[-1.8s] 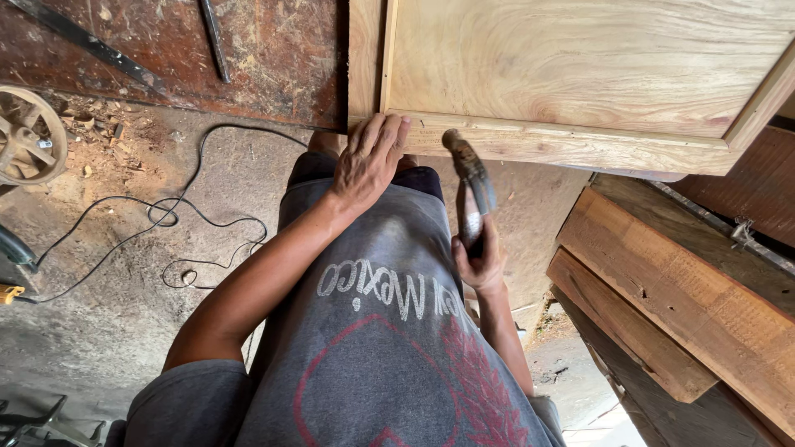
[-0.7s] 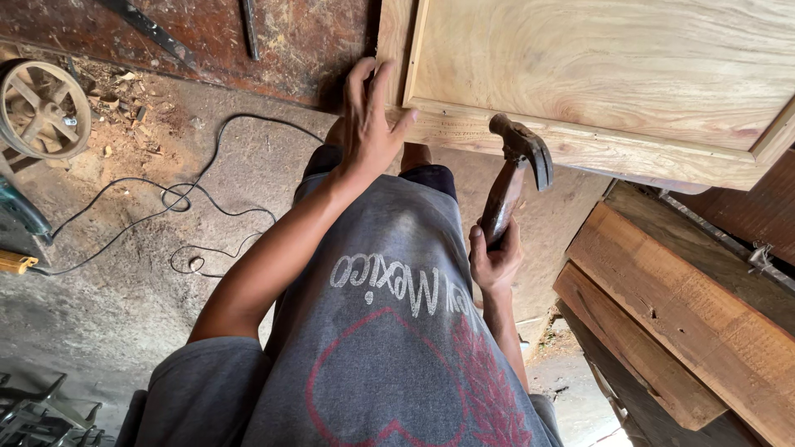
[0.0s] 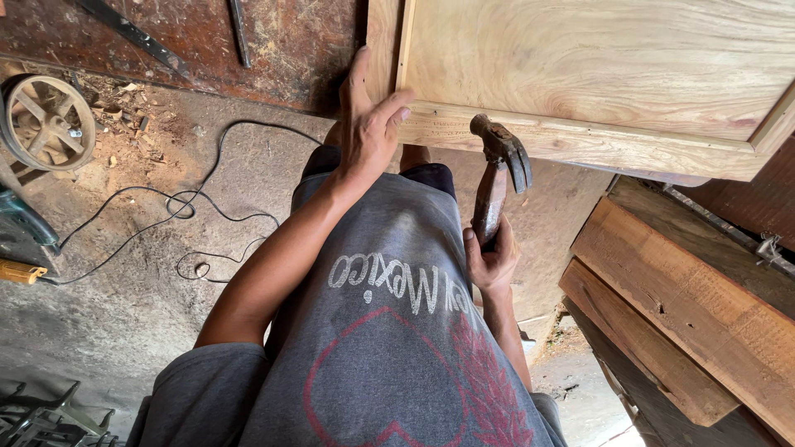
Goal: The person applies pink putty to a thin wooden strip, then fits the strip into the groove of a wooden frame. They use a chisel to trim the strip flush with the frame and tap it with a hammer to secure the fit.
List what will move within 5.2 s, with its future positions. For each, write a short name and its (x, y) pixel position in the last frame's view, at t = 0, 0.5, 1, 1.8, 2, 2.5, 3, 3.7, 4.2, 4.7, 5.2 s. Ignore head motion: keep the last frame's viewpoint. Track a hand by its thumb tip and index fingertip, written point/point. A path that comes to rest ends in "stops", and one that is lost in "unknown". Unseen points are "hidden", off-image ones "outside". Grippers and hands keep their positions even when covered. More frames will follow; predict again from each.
claw hammer with wooden handle: (494, 181) (463, 187) (480, 181) (495, 176) (493, 176) (488, 176) (482, 174) (480, 175) (494, 186) (484, 184) (485, 173)
left hand: (408, 107)/(412, 91) (406, 103)/(413, 105) (402, 103)/(408, 106) (411, 132)/(428, 98) (412, 144)/(425, 109) (407, 146)/(417, 118) (413, 142)/(429, 111) (418, 144)/(430, 112) (413, 138)/(430, 107) (419, 137)/(433, 105) (421, 138)/(431, 108)
right hand: (471, 228)/(487, 212) (459, 222)/(484, 201) (465, 217)/(492, 197) (477, 215)/(497, 198) (476, 215)/(499, 195) (473, 217)/(499, 195) (471, 217)/(493, 196) (470, 216)/(493, 196) (480, 224)/(501, 209) (477, 222)/(499, 203) (477, 217)/(499, 196)

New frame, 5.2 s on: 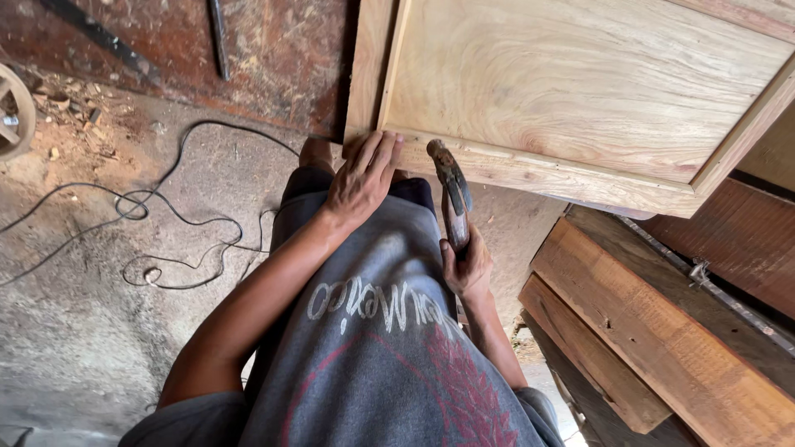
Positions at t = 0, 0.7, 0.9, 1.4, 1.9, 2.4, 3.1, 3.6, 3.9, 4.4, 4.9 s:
claw hammer with wooden handle: (453, 199) (456, 194) (440, 191) (481, 199) (476, 205) (482, 200) (621, 218) (604, 207) (618, 210) (612, 216) (566, 194)
left hand: (387, 163)/(397, 135) (385, 160)/(393, 131) (384, 158)/(392, 130) (365, 163)/(356, 129) (391, 145)/(402, 118) (389, 158)/(401, 126) (525, 162)/(555, 129) (527, 163)/(554, 137) (521, 166)/(547, 140) (493, 154)/(522, 127) (459, 147)/(479, 115)
right hand: (444, 243)/(466, 223) (439, 237)/(464, 217) (437, 236)/(460, 218) (461, 241)/(484, 225) (462, 245)/(487, 229) (473, 241)/(497, 226) (578, 240)/(579, 237) (570, 233)/(578, 226) (576, 233)/(576, 231) (568, 241)/(568, 239) (526, 229)/(539, 219)

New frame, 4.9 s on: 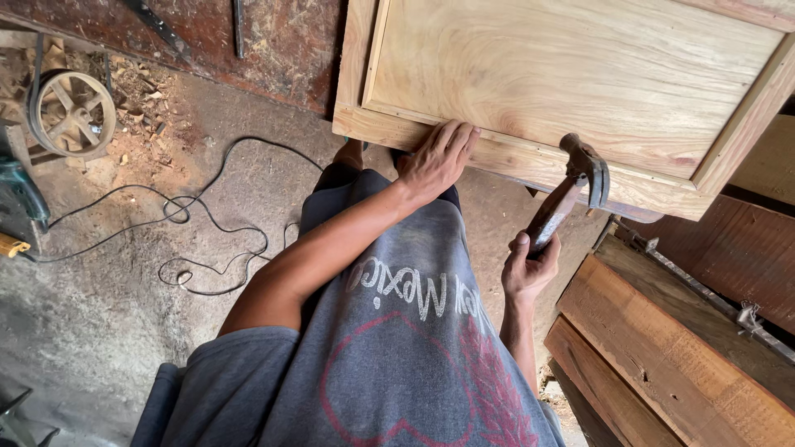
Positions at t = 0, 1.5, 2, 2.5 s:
claw hammer with wooden handle: (564, 199) (559, 219) (546, 244) (559, 228)
left hand: (460, 155)/(476, 123) outside outside outside
right hand: (523, 233)/(539, 225) (525, 226)/(516, 230) (521, 247)/(511, 245) (532, 230)/(515, 233)

